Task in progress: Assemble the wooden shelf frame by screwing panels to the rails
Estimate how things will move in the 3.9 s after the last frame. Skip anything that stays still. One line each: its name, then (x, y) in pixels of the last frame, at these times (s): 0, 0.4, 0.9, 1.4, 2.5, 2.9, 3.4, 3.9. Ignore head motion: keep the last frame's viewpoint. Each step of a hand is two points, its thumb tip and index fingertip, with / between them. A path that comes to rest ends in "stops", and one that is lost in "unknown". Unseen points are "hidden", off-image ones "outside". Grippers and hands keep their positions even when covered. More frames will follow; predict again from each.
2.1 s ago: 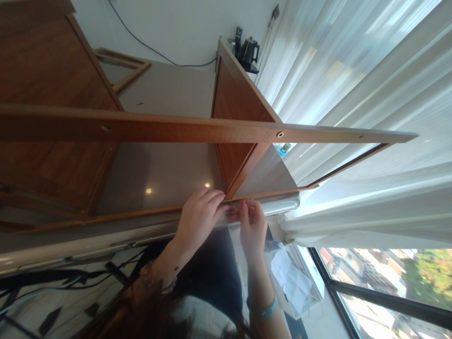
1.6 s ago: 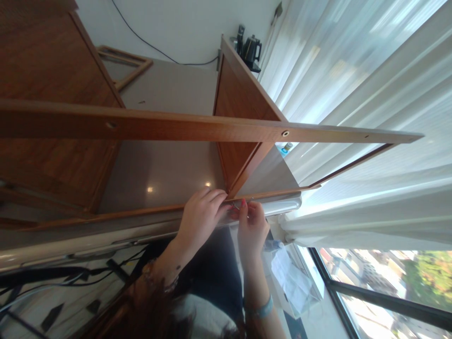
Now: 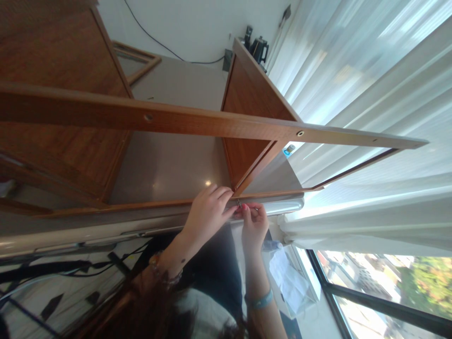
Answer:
small metal hex key: (247, 208) (240, 207) (241, 206) (244, 206) (243, 203) (243, 203) (240, 207) (238, 205)
left hand: (234, 205)/(231, 196) (237, 209)/(231, 197) (240, 208)/(231, 196) (240, 210)/(237, 211) (235, 208)/(240, 208) (236, 213)/(236, 209) (228, 199)/(228, 198) (227, 199)/(227, 198)
right hand: (245, 204)/(247, 208) (245, 204)/(244, 212) (250, 205)/(245, 210) (249, 204)/(245, 211) (251, 216)/(246, 205) (253, 216)/(246, 205) (244, 214)/(240, 213) (238, 210)/(236, 217)

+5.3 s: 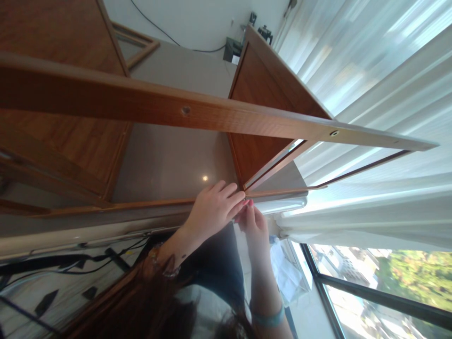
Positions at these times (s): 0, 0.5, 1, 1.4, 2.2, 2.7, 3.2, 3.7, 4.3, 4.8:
right hand: (251, 203)/(239, 217) (247, 208)/(245, 213) (256, 201)/(244, 211) (251, 203)/(250, 223) (251, 202)/(250, 214) (250, 203)/(265, 200) (252, 209)/(251, 204) (252, 209)/(249, 212) (248, 206)/(243, 216) (248, 204)/(245, 222)

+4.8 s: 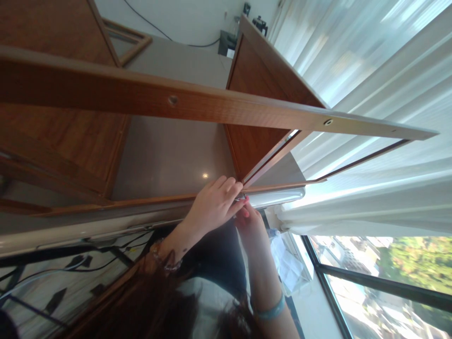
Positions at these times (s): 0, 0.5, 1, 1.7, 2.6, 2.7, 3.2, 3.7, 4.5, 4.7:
small metal hex key: (241, 199) (246, 198) (245, 199) (252, 197) (256, 198) (256, 198) (252, 197) (251, 198) (243, 198) (241, 199)
left hand: (246, 200)/(239, 191) (239, 201)/(233, 200) (239, 200)/(233, 200) (244, 204)/(235, 195) (241, 198)/(234, 199) (240, 197)/(234, 198) (241, 198)/(235, 198) (240, 198)/(234, 198) (235, 198)/(234, 197) (242, 201)/(234, 198)
right hand: (247, 198)/(245, 215) (246, 199)/(242, 206) (245, 202)/(248, 205) (249, 199)/(247, 212) (247, 198)/(242, 209) (246, 198)/(243, 210) (248, 196)/(248, 207) (247, 199)/(253, 201) (247, 196)/(241, 209) (248, 195)/(242, 212)

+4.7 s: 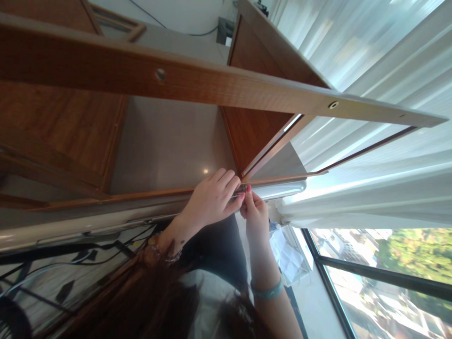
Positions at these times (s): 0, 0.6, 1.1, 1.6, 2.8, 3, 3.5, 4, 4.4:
right hand: (248, 188)/(243, 205) (249, 196)/(247, 197) (244, 196)/(247, 203) (252, 187)/(244, 199) (249, 194)/(248, 202) (246, 195)/(245, 208) (246, 190)/(243, 206) (248, 192)/(240, 203) (243, 198)/(246, 198)

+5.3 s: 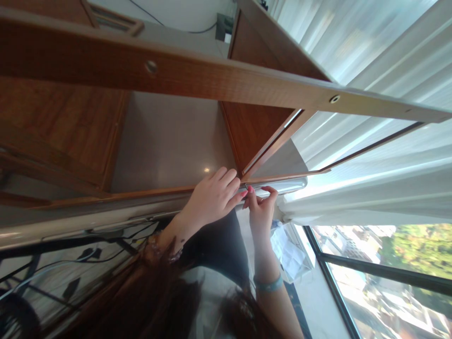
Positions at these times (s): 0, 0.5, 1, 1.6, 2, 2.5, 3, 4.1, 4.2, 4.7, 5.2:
small metal hex key: (254, 188) (250, 190) (245, 189) (244, 191) (244, 190) (245, 190) (246, 189) (252, 186) (251, 186) (245, 189) (245, 191)
left hand: (244, 193)/(232, 192) (246, 194)/(232, 192) (241, 189)/(232, 192) (238, 191)/(231, 195) (241, 193)/(232, 193) (241, 195)/(232, 193) (244, 194)/(233, 193) (244, 192)/(234, 191) (244, 193)/(234, 191) (240, 189)/(234, 191) (235, 186)/(233, 187)
right hand: (250, 188)/(259, 190) (249, 192)/(249, 197) (247, 194)/(243, 204) (246, 195)/(236, 210) (246, 192)/(240, 210) (245, 194)/(242, 200) (246, 194)/(246, 199) (248, 190)/(265, 186) (247, 191)/(259, 190) (247, 192)/(245, 197) (247, 193)/(247, 204)

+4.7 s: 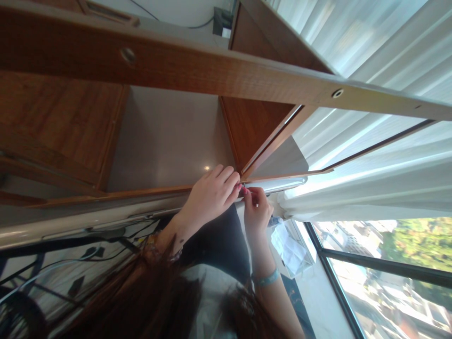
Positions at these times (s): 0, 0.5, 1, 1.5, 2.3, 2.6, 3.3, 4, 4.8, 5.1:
right hand: (247, 189)/(244, 194) (246, 190)/(247, 201) (246, 187)/(235, 204) (248, 184)/(245, 202) (245, 192)/(243, 193) (253, 186)/(243, 199) (247, 189)/(251, 197) (243, 193)/(240, 203) (240, 194)/(245, 191) (244, 190)/(245, 196)

